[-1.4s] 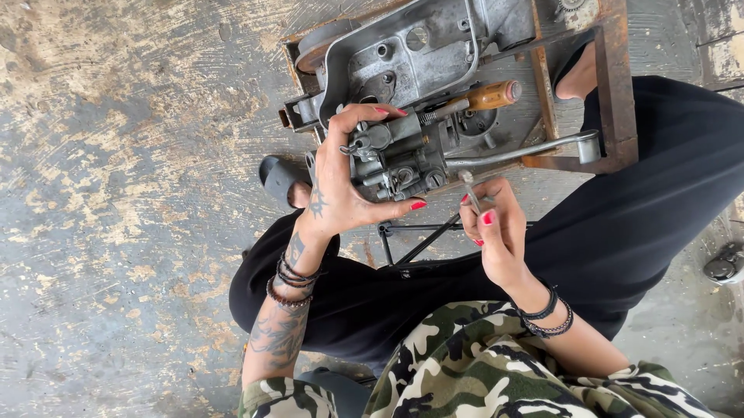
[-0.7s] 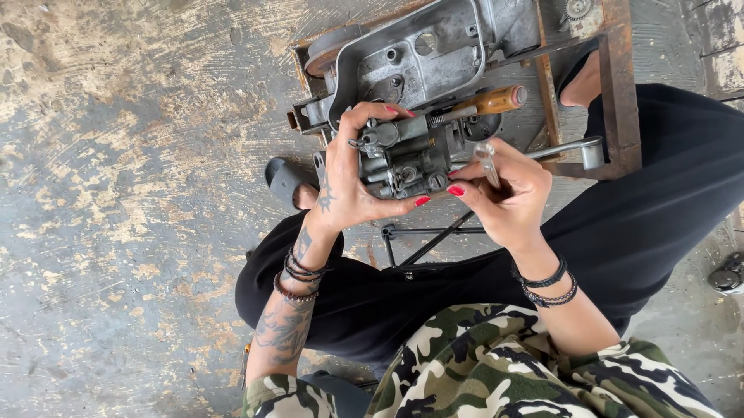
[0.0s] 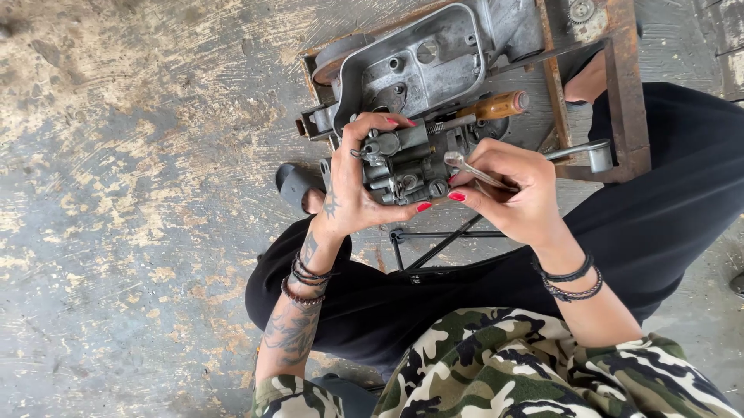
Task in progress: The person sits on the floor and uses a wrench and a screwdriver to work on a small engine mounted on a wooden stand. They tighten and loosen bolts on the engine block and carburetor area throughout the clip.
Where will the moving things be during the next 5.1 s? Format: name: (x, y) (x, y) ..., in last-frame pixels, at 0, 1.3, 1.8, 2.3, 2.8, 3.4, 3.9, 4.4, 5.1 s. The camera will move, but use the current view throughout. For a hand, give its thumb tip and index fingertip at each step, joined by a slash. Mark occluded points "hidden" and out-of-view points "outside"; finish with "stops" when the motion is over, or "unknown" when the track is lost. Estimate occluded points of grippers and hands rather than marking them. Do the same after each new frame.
gray metal carburetor: (405, 161) (408, 165) (406, 166) (406, 164) (404, 166) (407, 171) (417, 178) (415, 176) (414, 168)
small steel combination wrench: (480, 175) (463, 212) (464, 214) (460, 216) (471, 183) (490, 218) (476, 230) stops
left hand: (426, 204)/(387, 127) (432, 206)/(387, 137) (433, 205)/(387, 135) (431, 203)/(386, 134) (423, 206)/(384, 137) (434, 213)/(390, 150) (444, 215)/(404, 156) (440, 205)/(401, 152) (440, 205)/(398, 145)
right hand: (449, 189)/(457, 185) (464, 220)/(448, 219) (460, 220)/(449, 223) (456, 220)/(446, 217) (452, 193)/(450, 186) (488, 227)/(481, 216) (483, 248)/(477, 234) (482, 249)/(483, 236) (477, 241)/(477, 233)

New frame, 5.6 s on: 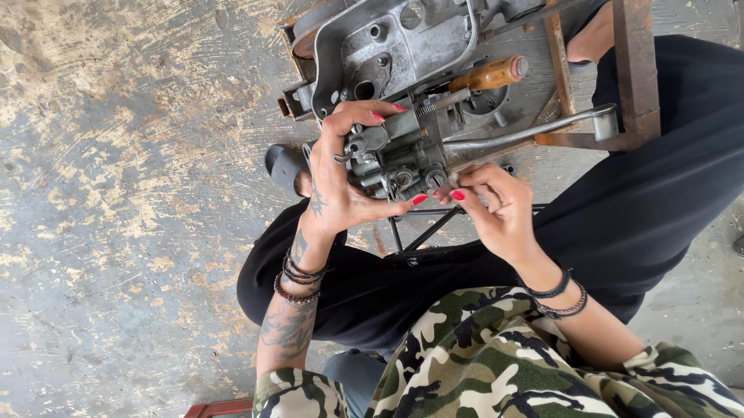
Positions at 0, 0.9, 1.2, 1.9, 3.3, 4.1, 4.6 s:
small steel combination wrench: (471, 192) (472, 214) (463, 212) (472, 208) (493, 144) (451, 114) (479, 226)
right hand: (447, 194)/(452, 188) (479, 235)/(478, 230) (463, 218)/(464, 218) (473, 224)/(475, 224) (500, 137)/(507, 150) (437, 95)/(450, 115) (491, 256)/(490, 238)

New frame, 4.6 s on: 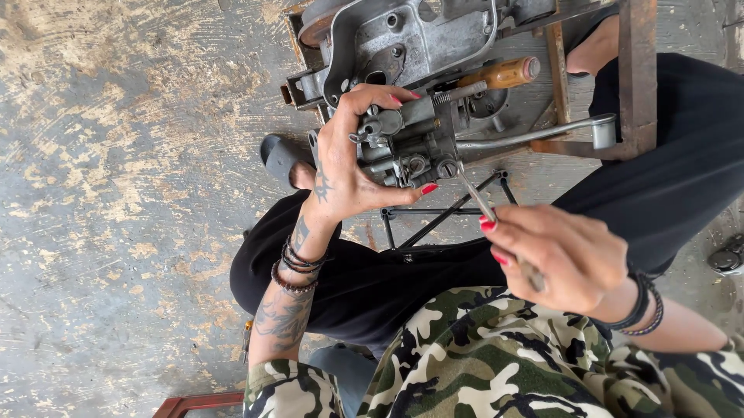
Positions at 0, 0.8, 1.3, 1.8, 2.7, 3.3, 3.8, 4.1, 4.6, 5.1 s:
small steel combination wrench: (491, 217) (477, 192) (469, 190) (459, 198) (554, 177) (515, 154) (500, 160) (487, 160) (487, 214) (470, 196)
right hand: (502, 248)/(500, 230) (475, 189)/(452, 191) (464, 200)/(471, 184) (458, 215)/(459, 204) (560, 178)/(581, 147) (555, 123)/(544, 135) (521, 124)/(527, 133) (493, 146)/(502, 148) (508, 248)/(513, 237) (477, 217)/(485, 199)

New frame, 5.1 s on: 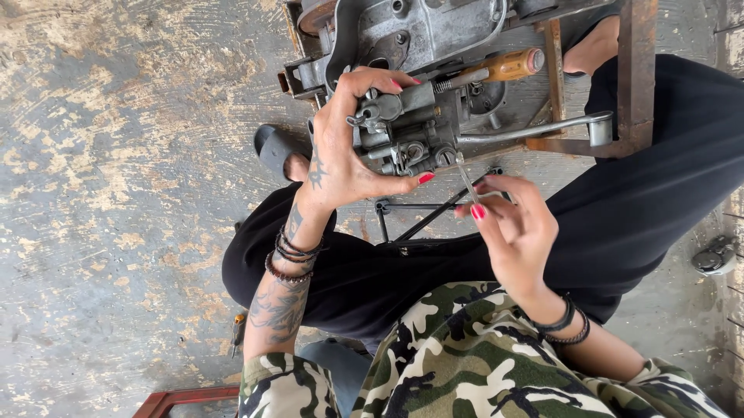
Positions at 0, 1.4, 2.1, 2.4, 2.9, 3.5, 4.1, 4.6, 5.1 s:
gray metal carburetor: (403, 128) (404, 132) (412, 146) (420, 144) (427, 140) (429, 139) (429, 139) (428, 138) (422, 139)
small steel combination wrench: (471, 189) (472, 156) (461, 163) (468, 157) (473, 152) (492, 118) (482, 133) stops
left hand: (429, 173)/(392, 94) (426, 175)/(392, 97) (434, 185)/(407, 115) (443, 182)/(418, 112) (448, 177)/(427, 107) (450, 180)/(430, 106) (447, 178)/(431, 104) (447, 179)/(432, 102) (439, 179)/(424, 104)
right hand: (477, 210)/(485, 193) (465, 152)/(469, 148) (468, 158)/(472, 154) (473, 150)/(475, 138) (482, 139)/(488, 115) (535, 77)/(545, 26) (509, 99)/(501, 73) (508, 110)/(498, 79) (502, 105)/(505, 126)

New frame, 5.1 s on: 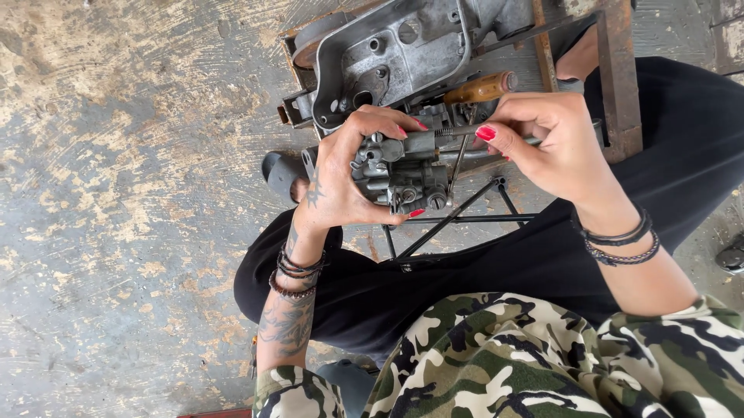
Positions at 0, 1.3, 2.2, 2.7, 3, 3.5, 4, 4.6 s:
small steel combination wrench: (460, 156) (455, 159) (456, 157) (454, 151) (454, 156) (450, 162) (451, 163) (448, 171)
right hand: (477, 129)/(483, 148) (453, 132)/(462, 125) (490, 119)/(475, 103) (469, 103)/(465, 93) (463, 133)/(468, 128) (459, 146)/(453, 147) (455, 140)/(453, 149) (439, 215)/(448, 164)

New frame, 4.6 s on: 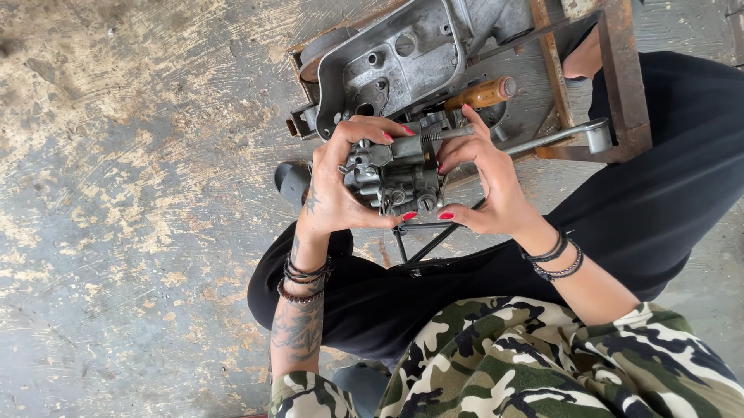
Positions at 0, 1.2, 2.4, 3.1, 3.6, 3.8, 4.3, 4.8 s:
small steel combination wrench: (444, 178) (442, 185) (465, 210) (486, 187) (480, 220) (477, 217) (473, 221) (465, 212)
right hand: (437, 221)/(445, 170) (425, 217)/(452, 182) (457, 209)/(465, 199) (436, 196)/(441, 191) (443, 197)/(440, 197) (440, 197)/(441, 197) (448, 191)/(442, 194) (441, 199)/(438, 194)

